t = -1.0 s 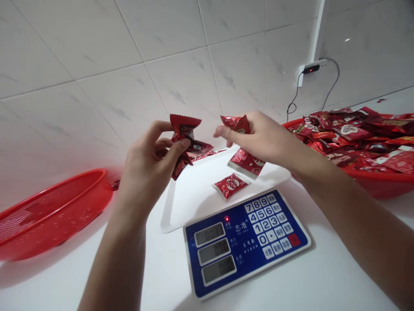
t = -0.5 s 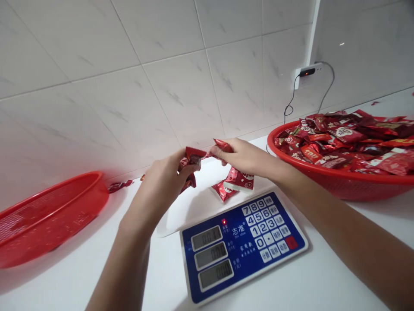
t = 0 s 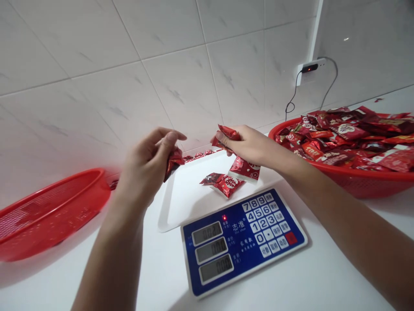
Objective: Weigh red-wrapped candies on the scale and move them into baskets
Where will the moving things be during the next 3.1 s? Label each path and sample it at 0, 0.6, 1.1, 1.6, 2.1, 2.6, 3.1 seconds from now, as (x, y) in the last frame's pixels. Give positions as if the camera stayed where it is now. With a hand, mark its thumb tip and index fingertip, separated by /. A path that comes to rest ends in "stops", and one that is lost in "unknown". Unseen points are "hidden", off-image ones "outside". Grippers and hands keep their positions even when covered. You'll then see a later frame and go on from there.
small red and black candy: (173, 161) (184, 164) (189, 172) (197, 185) (203, 187) stops
handful of red candies: (238, 154) (238, 156) (238, 157) (231, 156) (226, 131) (226, 138) (220, 141)
left hand: (181, 133)/(185, 143) (190, 138)/(192, 151) (210, 155)/(200, 156) (205, 166)/(198, 178) (219, 154)/(213, 159) (224, 152)/(218, 144) (228, 163)/(213, 158)
right hand: (210, 136)/(213, 148) (211, 139)/(218, 154) (210, 144)/(225, 158) (208, 140)/(218, 156) (214, 112)/(210, 123) (215, 125)/(220, 140) (213, 127)/(221, 140)

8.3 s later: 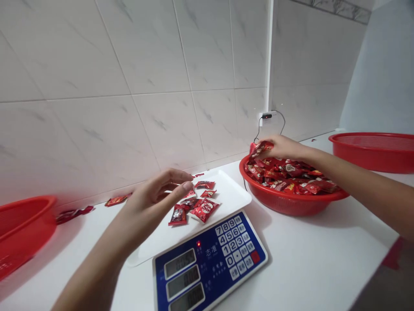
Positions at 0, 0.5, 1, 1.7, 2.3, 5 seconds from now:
handful of mixed red candies: (261, 150) (188, 184) (207, 184) (198, 190) (200, 189) hidden
left hand: (197, 183)/(196, 187) (179, 179)/(175, 181) (186, 179)/(184, 177) (191, 186)/(183, 181) (189, 184)/(184, 179) unknown
right hand: (254, 159)/(253, 155) (180, 197)/(180, 186) (191, 184)/(193, 180) (186, 197)/(186, 191) (187, 197)/(181, 185) (75, 249)/(17, 241)

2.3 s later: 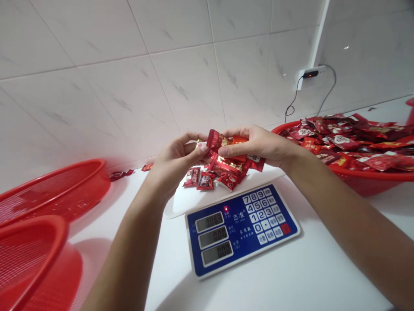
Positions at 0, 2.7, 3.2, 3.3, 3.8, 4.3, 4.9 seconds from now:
handful of red and orange candies: hidden hidden hidden hidden hidden (304, 118) (231, 144)
red candy with white label: hidden hidden hidden hidden hidden (302, 129) (224, 152)
orange-red wrapped candy: hidden hidden hidden hidden hidden (311, 108) (240, 130)
right hand: (218, 158)/(209, 146) (118, 195)/(71, 182) (202, 195)/(168, 185) (269, 148)/(247, 139) (288, 154)/(267, 136) (303, 118)/(297, 114) (222, 142)/(226, 133)

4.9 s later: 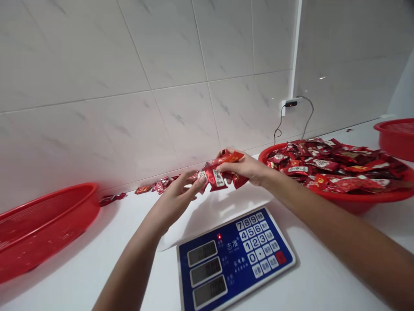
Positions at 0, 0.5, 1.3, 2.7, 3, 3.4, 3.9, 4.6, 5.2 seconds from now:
handful of red and orange candies: (223, 170) (226, 176) (226, 178) (235, 181) (233, 183) (232, 189) (224, 196) (225, 172) (238, 158)
red candy with white label: (217, 178) (211, 183) (212, 194) stops
orange-red wrapped candy: (231, 157) (230, 164) (227, 164) (230, 167) (228, 170) (223, 177) (200, 183) (207, 198) (179, 188)
left hand: (210, 176)/(203, 175) (219, 179)/(211, 177) (217, 178)/(209, 170) (177, 189)/(183, 183) (199, 199)/(197, 212) (214, 182)/(209, 172) (205, 185)/(209, 184) (229, 190)/(220, 204) (202, 178)/(196, 184)
right hand: (215, 169)/(218, 160) (211, 176)/(218, 167) (204, 177)/(209, 174) (212, 181)/(216, 177) (212, 181)/(216, 179) (211, 188)/(212, 184) (204, 201)/(204, 194) (208, 157)/(213, 159) (229, 141)/(225, 149)

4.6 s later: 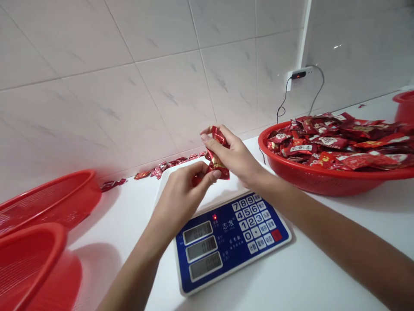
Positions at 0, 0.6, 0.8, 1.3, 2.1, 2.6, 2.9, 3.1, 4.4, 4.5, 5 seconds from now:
handful of red and orange candies: (217, 151) (233, 136) (213, 171) (220, 175) hidden hidden hidden hidden hidden hidden hidden
orange-red wrapped candy: (197, 179) (166, 170) (167, 172) (161, 171) (142, 170) (129, 169) (109, 176) (98, 180) (173, 178) (170, 178) (166, 174)
red candy with gold lettering: hidden hidden (196, 152) (197, 158) (200, 175) (202, 192) stops
red candy with gold ends: hidden hidden hidden hidden (224, 157) (222, 135) (222, 122) (219, 126) (196, 160) (194, 160) (191, 160)
left hand: (221, 170)/(212, 186) (192, 159)/(187, 165) (198, 152)/(199, 153) (202, 156)/(196, 157) (198, 174)/(188, 192) (172, 153)/(169, 162) unknown
right hand: (196, 134)/(203, 136) (222, 115)/(218, 126) (178, 143)/(202, 177) (189, 131)/(200, 187) (206, 148)/(211, 146) (220, 143)/(212, 125) (220, 130)/(214, 106) (217, 134)/(209, 111) (194, 173)/(194, 155) (193, 176)/(196, 158) (185, 177)/(187, 161)

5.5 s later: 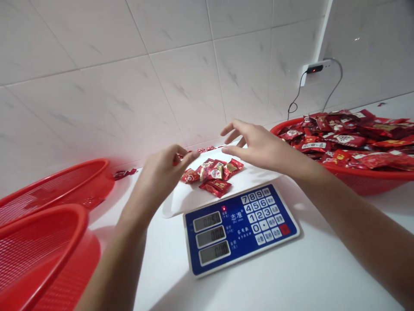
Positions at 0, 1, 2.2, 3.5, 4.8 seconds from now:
orange-red wrapped candy: (177, 160) hidden (194, 192) stops
left hand: (202, 151)/(191, 165) (205, 138)/(203, 153) unknown
right hand: (221, 151)/(220, 138) (220, 155)/(217, 147) (303, 159)/(289, 163) (320, 111)/(309, 112) (310, 145)/(302, 144)

